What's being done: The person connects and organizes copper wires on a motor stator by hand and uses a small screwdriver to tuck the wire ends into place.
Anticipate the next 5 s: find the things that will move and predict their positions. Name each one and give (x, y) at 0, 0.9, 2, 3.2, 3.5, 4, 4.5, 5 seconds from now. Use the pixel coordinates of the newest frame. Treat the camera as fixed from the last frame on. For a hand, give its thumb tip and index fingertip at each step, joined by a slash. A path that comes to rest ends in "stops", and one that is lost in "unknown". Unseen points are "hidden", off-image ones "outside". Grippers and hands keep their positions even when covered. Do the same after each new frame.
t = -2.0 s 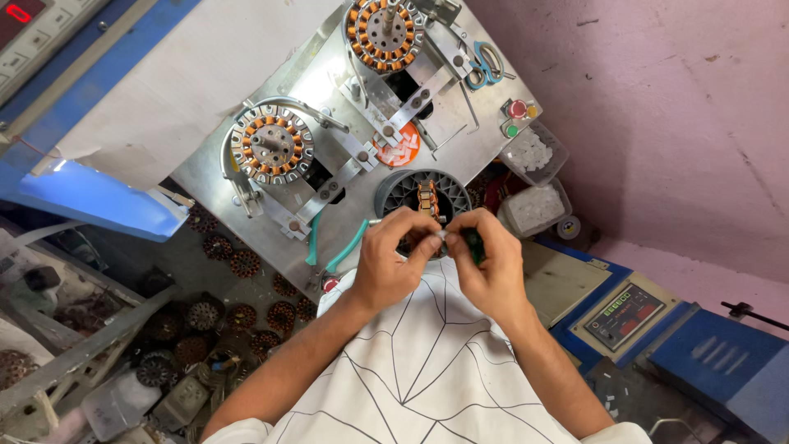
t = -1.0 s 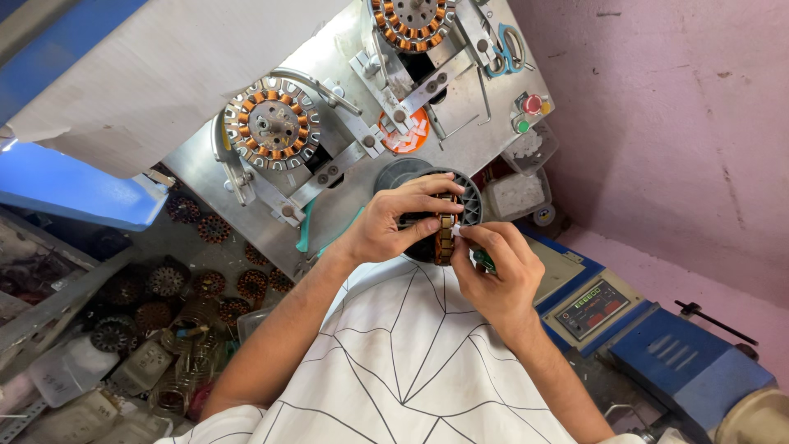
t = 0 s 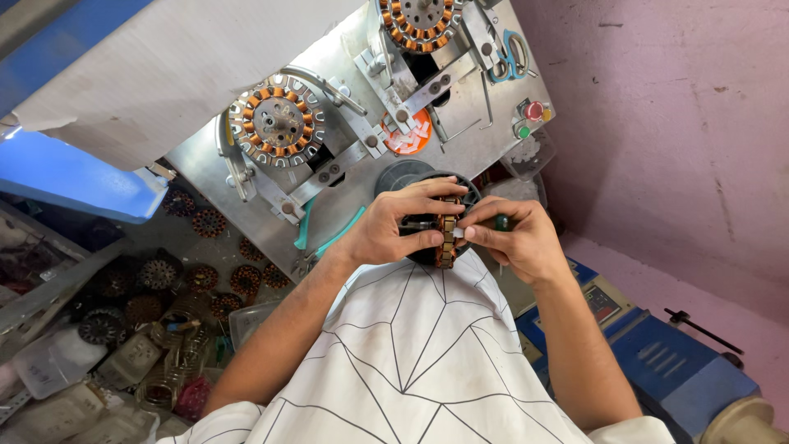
copper-wound motor stator: (448, 232) (444, 237) (458, 247) (467, 226) (468, 221) (473, 214) (481, 225) (481, 225)
green-handled screwdriver: (502, 229) (484, 239) (495, 271) (512, 231) (484, 136) (472, 133) (459, 130) (534, 202)
small white insulation piece: hidden hidden hidden hidden hidden hidden (432, 130) (491, 184)
left hand: (440, 241)/(457, 211) (439, 284)/(462, 192) (445, 241)/(462, 218) (451, 225)/(466, 207) (440, 217)/(457, 203) (436, 213)/(451, 197) (429, 158)/(419, 147) (483, 187)/(482, 182)
right hand: (465, 232)/(465, 226) (451, 234)/(459, 224) (479, 256)/(516, 290) (490, 231)/(511, 227) (471, 130)/(463, 120) (423, 131)/(422, 126) (438, 132)/(442, 127) (495, 192)/(507, 181)

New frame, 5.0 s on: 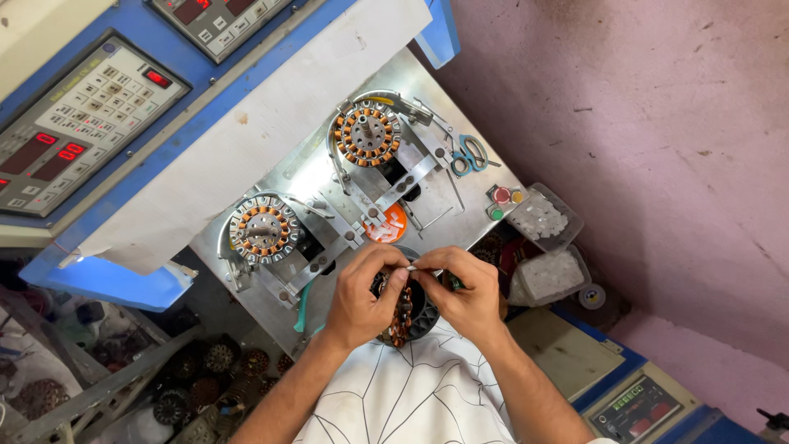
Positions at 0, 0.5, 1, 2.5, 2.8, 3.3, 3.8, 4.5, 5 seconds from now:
copper-wound motor stator: (399, 314) (399, 314) (389, 328) (386, 329) (381, 327) (378, 325) (381, 325) (383, 327) (389, 324)
green-handled screwdriver: (452, 281) (429, 347) (436, 358) (445, 313) (448, 310) (441, 332) (448, 320) (446, 303) (443, 324)
small white insulation piece: (411, 266) (403, 322) (406, 322) (404, 318) (408, 315) (402, 321) (408, 316) hidden hidden
left hand: (403, 269)/(401, 264) (393, 336)/(395, 334) (387, 330)/(407, 303) (389, 315)/(401, 302) (388, 340)/(398, 302) (386, 343)/(397, 302) (388, 339)/(397, 300) (391, 342)/(400, 299) (407, 359)/(406, 275)
right hand: (418, 272)/(423, 263) (410, 333)/(408, 329) (412, 328)/(415, 324) (410, 323)/(415, 317) (412, 314)/(413, 306) (404, 329)/(408, 313) (413, 321)/(412, 310) (408, 314)/(414, 306) (423, 313)/(433, 291)

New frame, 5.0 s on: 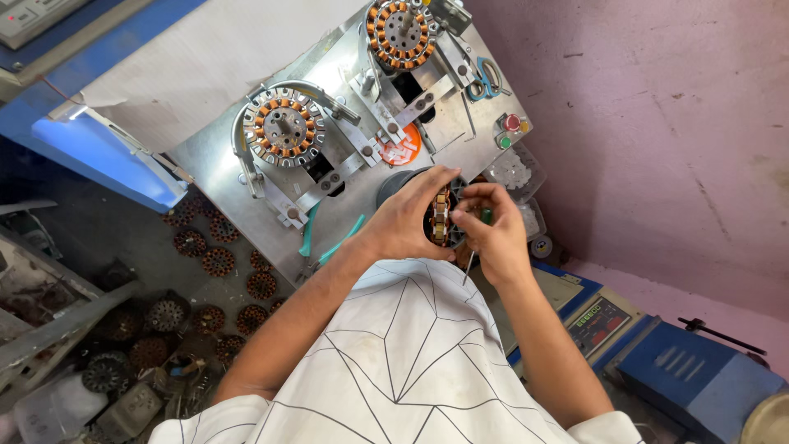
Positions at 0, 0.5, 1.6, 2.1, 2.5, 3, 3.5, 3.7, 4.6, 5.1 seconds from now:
green-handled screwdriver: (482, 226) (515, 238) (512, 197) (482, 216) (462, 144) (486, 167) (524, 204) (508, 227) (487, 251) (482, 248)
small white insulation piece: hidden hidden hidden hidden hidden hidden (483, 190) (471, 213) (453, 227) (451, 221)
left hand: (451, 259)/(455, 170) (441, 219)/(462, 182) (437, 214)/(452, 198) (442, 209)/(455, 193) (427, 205)/(441, 183) (416, 184)/(418, 175) (479, 191)/(478, 181) (462, 212)/(462, 207) (438, 240)/(443, 210) (438, 229)/(451, 203)
right hand: (462, 217)/(470, 196) (492, 233)/(548, 227) (483, 198)/(534, 170) (467, 210)/(487, 192) (451, 146)/(444, 140) (422, 140)/(419, 137) (488, 196)/(494, 185) (478, 216)/(485, 208) (460, 232)/(466, 225) (456, 226)/(463, 222)

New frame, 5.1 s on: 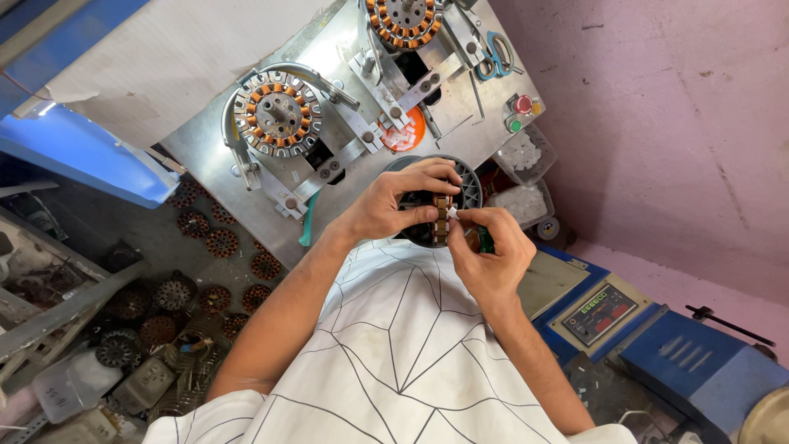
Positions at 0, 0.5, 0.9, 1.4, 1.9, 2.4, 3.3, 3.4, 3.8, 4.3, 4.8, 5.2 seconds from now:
copper-wound motor stator: (441, 212) (439, 213) (437, 216) (433, 212) (432, 218) (443, 214) (452, 218) (454, 218) (450, 214) (461, 210) (477, 200) (473, 205)
green-handled screwdriver: (485, 242) (470, 231) (496, 214) (487, 205) (485, 210) (514, 208) (483, 232) (490, 229) (511, 202) (516, 218) (490, 154) (477, 120)
left hand: (439, 220)/(453, 193) (434, 210)/(449, 195) (435, 215)/(449, 190) (439, 245)/(450, 191) (437, 234)/(450, 188) (457, 251)/(460, 168) (439, 225)/(456, 202) (439, 223)/(458, 200) (438, 214)/(456, 196) (445, 214)/(462, 195) (431, 189)/(448, 168) (442, 169)/(439, 144)
right hand: (458, 217)/(465, 214) (449, 217)/(454, 210) (454, 212)/(454, 206) (450, 213)/(452, 206) (445, 215)/(449, 206) (526, 206)/(542, 182) (466, 229)/(500, 242) (471, 225)/(511, 229) (480, 206)/(531, 184) (492, 218)/(523, 215) (429, 124)/(422, 119) (456, 120)/(452, 107)

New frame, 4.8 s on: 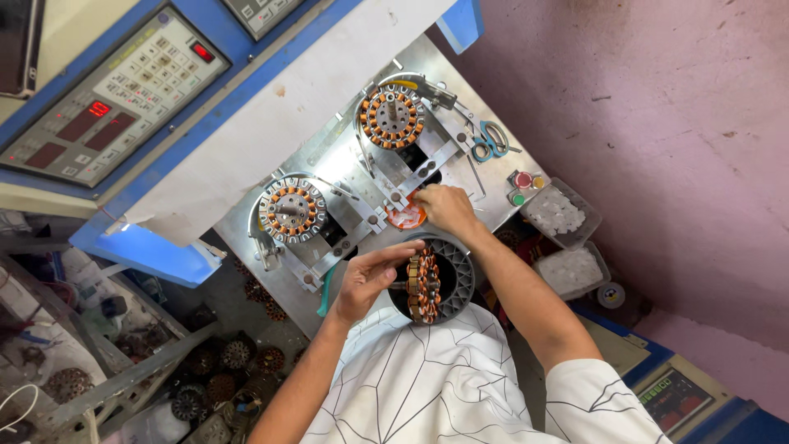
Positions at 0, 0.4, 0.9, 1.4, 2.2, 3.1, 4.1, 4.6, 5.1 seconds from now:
copper-wound motor stator: (423, 285) (415, 290) (415, 290) (415, 290) (401, 296) (406, 298) (407, 292) (408, 293) (400, 292)
green-handled screwdriver: (453, 236) (453, 202) (485, 283) (467, 324) hidden (432, 321) (435, 323) (441, 324) (425, 319)
small white insulation piece: hidden (426, 194) (442, 264) (431, 308) (416, 298) (413, 296) (417, 298) (417, 298) (411, 296)
left hand: (394, 272)/(411, 252) (403, 254)/(401, 232) (436, 263)/(431, 256) (423, 312)/(421, 305) (396, 304)/(406, 270) (406, 293)/(416, 280) stops
right hand: (422, 203)/(415, 199) (433, 204)/(430, 192) (448, 273)/(448, 262) (439, 312)/(443, 305) (422, 304)/(424, 297) (415, 304)/(416, 299) (421, 309)/(418, 299) (422, 304)/(419, 298) (413, 306)/(413, 295)

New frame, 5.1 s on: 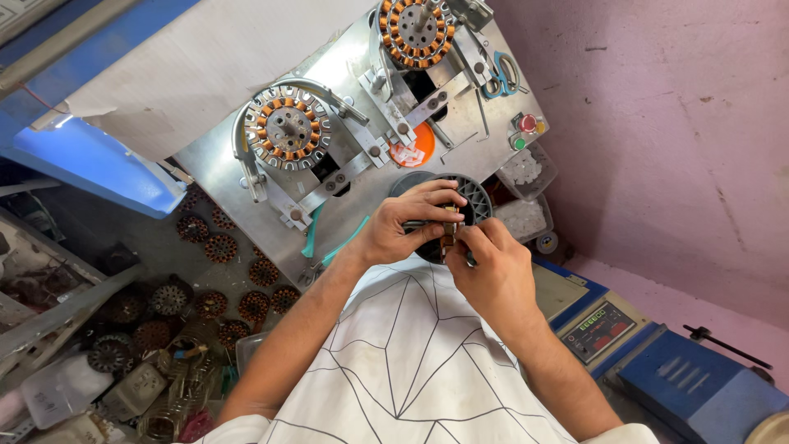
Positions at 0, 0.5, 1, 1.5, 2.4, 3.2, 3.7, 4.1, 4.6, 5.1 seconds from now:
green-handled screwdriver: (471, 258) (501, 232) (493, 225) (498, 232) (518, 244) (533, 243) (513, 272) (506, 267) (511, 255) (537, 214)
left hand: (442, 234)/(457, 218) (439, 246)/(455, 217) (442, 252)/(457, 219) (448, 268)/(463, 199) (470, 264)/(455, 172) (464, 262)/(468, 184) (451, 228)/(469, 204) (453, 229)/(468, 205) (456, 231)/(468, 206) (469, 266)/(474, 186)
right hand: (456, 244)/(459, 232) (459, 241)/(460, 228) (456, 240)/(459, 232) (460, 235)/(466, 225) (538, 238)/(545, 229) (505, 240)/(572, 229) (485, 254)/(543, 270) (482, 251)/(528, 260) (488, 245)/(529, 267) (507, 217)/(563, 196)

